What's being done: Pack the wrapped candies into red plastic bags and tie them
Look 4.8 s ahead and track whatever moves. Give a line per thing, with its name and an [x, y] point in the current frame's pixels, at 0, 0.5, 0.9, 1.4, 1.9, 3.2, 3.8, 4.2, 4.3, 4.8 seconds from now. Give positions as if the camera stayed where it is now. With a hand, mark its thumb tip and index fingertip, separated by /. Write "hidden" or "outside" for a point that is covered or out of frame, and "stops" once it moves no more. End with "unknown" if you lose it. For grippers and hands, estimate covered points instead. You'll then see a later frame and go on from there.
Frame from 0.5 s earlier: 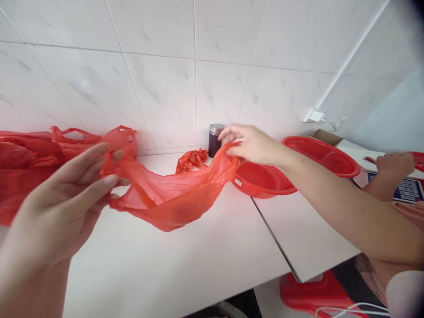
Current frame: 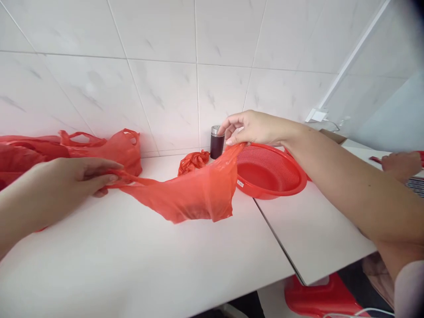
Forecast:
red plastic bag: [192, 196] [178, 198] [178, 207] [167, 196] [184, 207] [190, 197] [189, 202] stops
right hand: [227, 145]/[221, 135] [221, 135]/[214, 123] [155, 141]/[139, 133] [177, 167]/[178, 164] [180, 169]/[175, 172] [204, 185]/[207, 183] [204, 185]/[208, 185] [203, 184]/[208, 185] [200, 185]/[206, 184] [196, 195]/[201, 187]

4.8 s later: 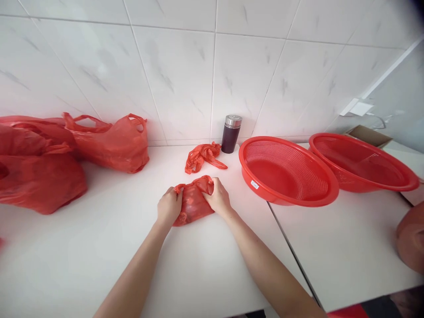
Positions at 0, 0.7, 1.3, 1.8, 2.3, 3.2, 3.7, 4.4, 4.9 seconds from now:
red plastic bag: [194, 201] [195, 202] [201, 205] [193, 209] [191, 218] [193, 223] stops
left hand: [184, 189]/[182, 195] [184, 193]/[186, 193] [169, 236]/[182, 229] [180, 217]/[169, 194] [186, 208]/[181, 218] [186, 212]/[187, 203] [187, 211]/[189, 208] [186, 221]/[189, 211] [180, 215]/[182, 204]
right hand: [203, 192]/[209, 184] [204, 193]/[208, 186] [219, 162]/[225, 167] [195, 196]/[209, 167] [198, 205]/[199, 182] [201, 200]/[201, 190] [196, 205]/[194, 198] [200, 204]/[197, 204] [203, 203]/[200, 195]

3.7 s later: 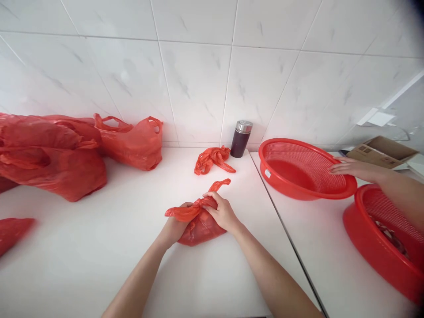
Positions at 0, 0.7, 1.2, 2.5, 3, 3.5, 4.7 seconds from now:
red plastic bag: [201, 224] [204, 223] [203, 223] hidden outside outside [32, 238]
red plastic bag: [218, 157] [218, 157] [218, 157] [218, 157] [218, 157] [218, 157] [257, 190]
red plastic bag: [203, 163] [203, 163] [203, 163] [203, 163] [203, 163] [203, 163] [181, 174]
left hand: [195, 209]/[197, 207] [194, 218]/[198, 210] [190, 212]/[191, 202] unknown
right hand: [205, 204]/[203, 197] [208, 204]/[205, 203] [212, 203]/[208, 195] [208, 202]/[208, 199] [208, 203]/[208, 201] [209, 196]/[207, 194] [252, 212]/[242, 204]

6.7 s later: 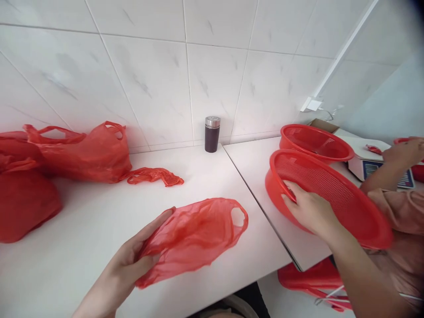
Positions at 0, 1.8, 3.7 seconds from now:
red plastic bag: [195, 237] [222, 229] [216, 238]
red plastic colander basket: [326, 199] [254, 172] [254, 172]
handful of wrapped candies: hidden [231, 155] [219, 231]
left hand: [161, 248]/[167, 214] [177, 233]/[171, 208] [167, 269]/[162, 238]
right hand: [286, 196]/[284, 183] [224, 160]/[221, 168] [241, 176]/[232, 169]

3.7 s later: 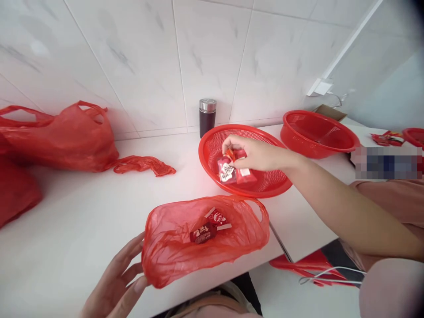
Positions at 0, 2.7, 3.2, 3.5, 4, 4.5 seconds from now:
red plastic bag: [202, 237] [195, 239] [105, 262] [121, 253] [135, 241] [149, 205]
right hand: [235, 167]/[225, 159] [273, 137]/[279, 134] [239, 132]/[242, 121] [167, 145]/[164, 132] [140, 167]/[139, 160] [147, 162]/[135, 161]

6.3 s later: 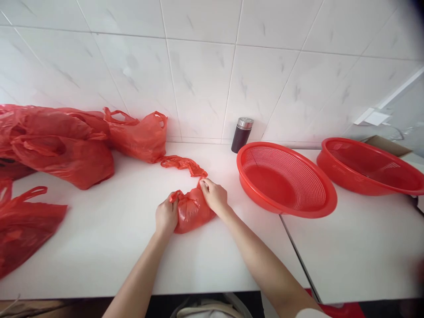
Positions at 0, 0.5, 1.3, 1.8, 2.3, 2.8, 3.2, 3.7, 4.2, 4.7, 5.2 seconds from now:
red plastic bag: [192, 210] [195, 207] [193, 212] [188, 217] [190, 213] [194, 210] [190, 212] [194, 212] [195, 212] [189, 217] [184, 218]
left hand: [177, 197]/[183, 198] [178, 196]/[179, 197] [180, 205]/[184, 196] [166, 202]/[177, 201] [183, 194]/[179, 195] [177, 194]/[181, 192] [176, 193]/[181, 195] [189, 195]/[190, 198] [190, 195]/[190, 198] [159, 207]/[165, 214] [179, 204]/[180, 203]
right hand: [202, 183]/[200, 184] [208, 186]/[207, 184] [202, 185]/[199, 180] [196, 188]/[196, 178] [200, 192]/[198, 181] [208, 185]/[206, 175] [196, 203]/[198, 182] [201, 196]/[198, 182] [201, 198]/[199, 182] [213, 178]/[209, 178] [218, 177]/[215, 171]

